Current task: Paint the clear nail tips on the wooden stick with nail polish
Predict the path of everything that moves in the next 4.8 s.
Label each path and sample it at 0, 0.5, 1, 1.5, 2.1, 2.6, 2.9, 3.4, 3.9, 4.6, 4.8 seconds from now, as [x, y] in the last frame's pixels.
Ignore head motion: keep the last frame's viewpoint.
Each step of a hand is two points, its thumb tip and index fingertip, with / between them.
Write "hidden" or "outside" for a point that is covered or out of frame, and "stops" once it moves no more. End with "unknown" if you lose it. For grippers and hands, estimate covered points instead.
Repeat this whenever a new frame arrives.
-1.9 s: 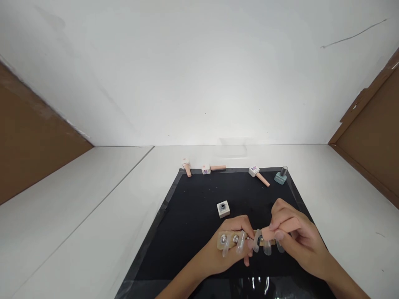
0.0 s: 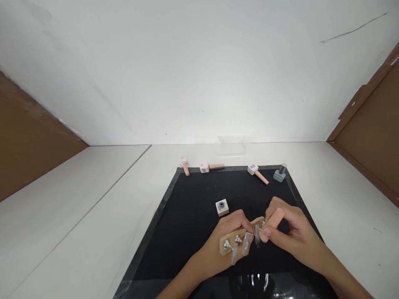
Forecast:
pink nail polish brush cap: [272, 224] [273, 225] [274, 228] [276, 224] [280, 228] [281, 212] [292, 216] [279, 221] [278, 222] [281, 226] [284, 222]
left hand: [253, 238]/[251, 243] [254, 240]/[251, 245] [257, 245]/[249, 243] [258, 246]/[249, 245] [258, 249]/[248, 245] [257, 249]/[250, 245] [256, 246]/[252, 247] [256, 251]/[251, 252] [257, 251]/[251, 250] [254, 247]/[250, 247] [252, 247]/[248, 247]
right hand: [261, 226]/[272, 244] [260, 224]/[273, 241] [263, 232]/[270, 244] [266, 227]/[272, 235] [270, 235]/[274, 238] [275, 215]/[273, 222] [293, 214]/[287, 233] [270, 213]/[272, 230] [265, 213]/[274, 232] [266, 221]/[274, 235] [271, 218]/[278, 233]

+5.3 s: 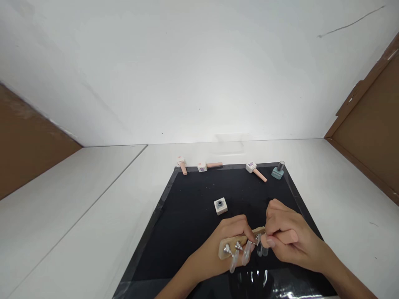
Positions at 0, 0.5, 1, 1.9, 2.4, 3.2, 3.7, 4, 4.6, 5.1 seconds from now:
wooden stick with clear nail tips: [245, 241] [243, 241] [246, 239] [247, 239] [245, 242] [244, 244] [237, 244] [239, 244] [245, 245] [244, 245]
pink nail polish brush cap: [279, 238] [284, 236] [278, 236] [281, 233] [279, 230] [279, 235] [283, 220] [283, 222] [275, 235] [282, 231]
left hand: [256, 250]/[251, 251] [254, 247]/[249, 249] [255, 251]/[252, 247] [253, 254]/[253, 248] [252, 253]/[252, 251] [255, 251]/[245, 251] [245, 249]/[236, 244] [245, 251]/[237, 244] [250, 254]/[240, 245] [250, 253]/[241, 243]
right hand: [263, 233]/[278, 250] [266, 229]/[281, 248] [265, 227]/[274, 245] [266, 227]/[276, 244] [266, 223]/[275, 240] [270, 239]/[271, 248] [277, 215]/[271, 224] [278, 219]/[271, 226] [265, 239]/[266, 242] [286, 244]/[278, 245]

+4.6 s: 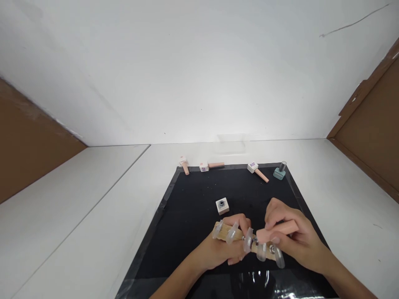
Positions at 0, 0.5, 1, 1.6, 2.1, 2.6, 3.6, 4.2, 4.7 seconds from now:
pink nail polish brush cap: [277, 232] [283, 229] [275, 231] [274, 240] [274, 237] [274, 230] [275, 228] [276, 230] [277, 235]
right hand: [267, 236]/[268, 239] [287, 241]/[280, 241] [271, 233]/[268, 240] [260, 241]/[268, 248] [260, 239]/[267, 247] [275, 239]/[267, 238] [262, 229]/[267, 237] [270, 237]/[266, 237] [269, 240]/[268, 238]

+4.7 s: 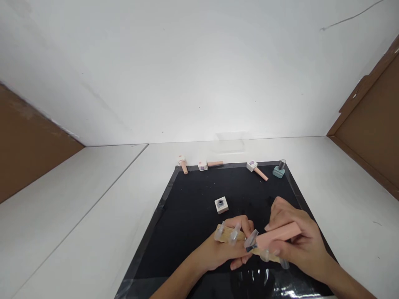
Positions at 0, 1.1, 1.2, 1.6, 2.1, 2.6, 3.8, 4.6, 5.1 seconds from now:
wooden stick with clear nail tips: [249, 245] [249, 247] [248, 248] [251, 247] [250, 246] [248, 248] [246, 253] [248, 254] [245, 257]
pink nail polish brush cap: [278, 236] [283, 231] [284, 228] [282, 235] [280, 238] [285, 234] [281, 230] [282, 232] [283, 233]
left hand: [253, 249]/[246, 243] [253, 249]/[242, 244] [253, 249]/[241, 244] [255, 252]/[246, 243] [252, 250]/[243, 240] [251, 252]/[240, 242] [248, 251]/[240, 240] [248, 254]/[241, 242] [242, 255]/[237, 243]
right hand: [270, 242]/[269, 238] [266, 223]/[278, 236] [269, 220]/[279, 235] [265, 232]/[274, 241] [264, 241]/[271, 242] [267, 225]/[275, 237] [278, 231]/[270, 235] [272, 231]/[273, 240] [276, 233]/[274, 242]

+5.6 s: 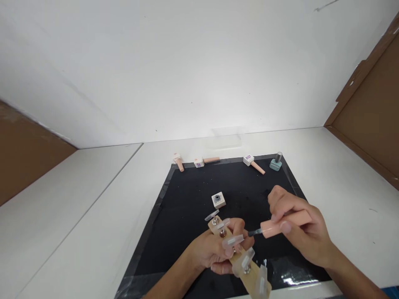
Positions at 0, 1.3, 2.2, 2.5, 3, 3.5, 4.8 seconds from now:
wooden stick with clear nail tips: [235, 256] [243, 245] [247, 239] [246, 233] [247, 237] [251, 230] [249, 235]
pink nail polish brush cap: [285, 223] [285, 225] [287, 222] [292, 228] [288, 224] [288, 228] [288, 220]
left hand: [232, 258]/[227, 245] [247, 253]/[236, 240] [255, 243]/[248, 248] [256, 240]/[250, 241] [252, 239]/[253, 244] [251, 233]/[252, 241] [250, 238]/[251, 246]
right hand: [280, 222]/[274, 230] [271, 220]/[276, 239] [277, 219]/[281, 233] [279, 225]/[288, 243] [280, 220]/[283, 237] [282, 225]/[288, 241] [282, 217]/[284, 235]

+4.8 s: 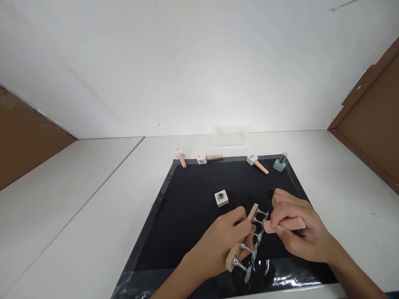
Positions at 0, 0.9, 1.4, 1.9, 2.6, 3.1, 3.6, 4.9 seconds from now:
wooden stick with clear nail tips: [244, 236] [241, 237] [238, 236] [237, 237] [236, 244] [240, 243] [242, 241] [239, 237]
pink nail polish brush cap: [284, 225] [285, 220] [283, 221] [281, 233] [284, 227] [281, 234] [288, 227] [277, 227]
left hand: [246, 239]/[246, 248] [251, 240]/[244, 246] [245, 239]/[237, 245] [248, 244]/[232, 244] [247, 251]/[235, 253] [249, 252]/[246, 254] [246, 248]/[249, 251] [246, 244]/[230, 241]
right hand: [278, 221]/[279, 240] [272, 217]/[276, 230] [272, 224]/[271, 234] [276, 235]/[269, 242] [275, 226]/[271, 236] [274, 229]/[277, 247] [268, 223]/[278, 242] [273, 230]/[265, 234]

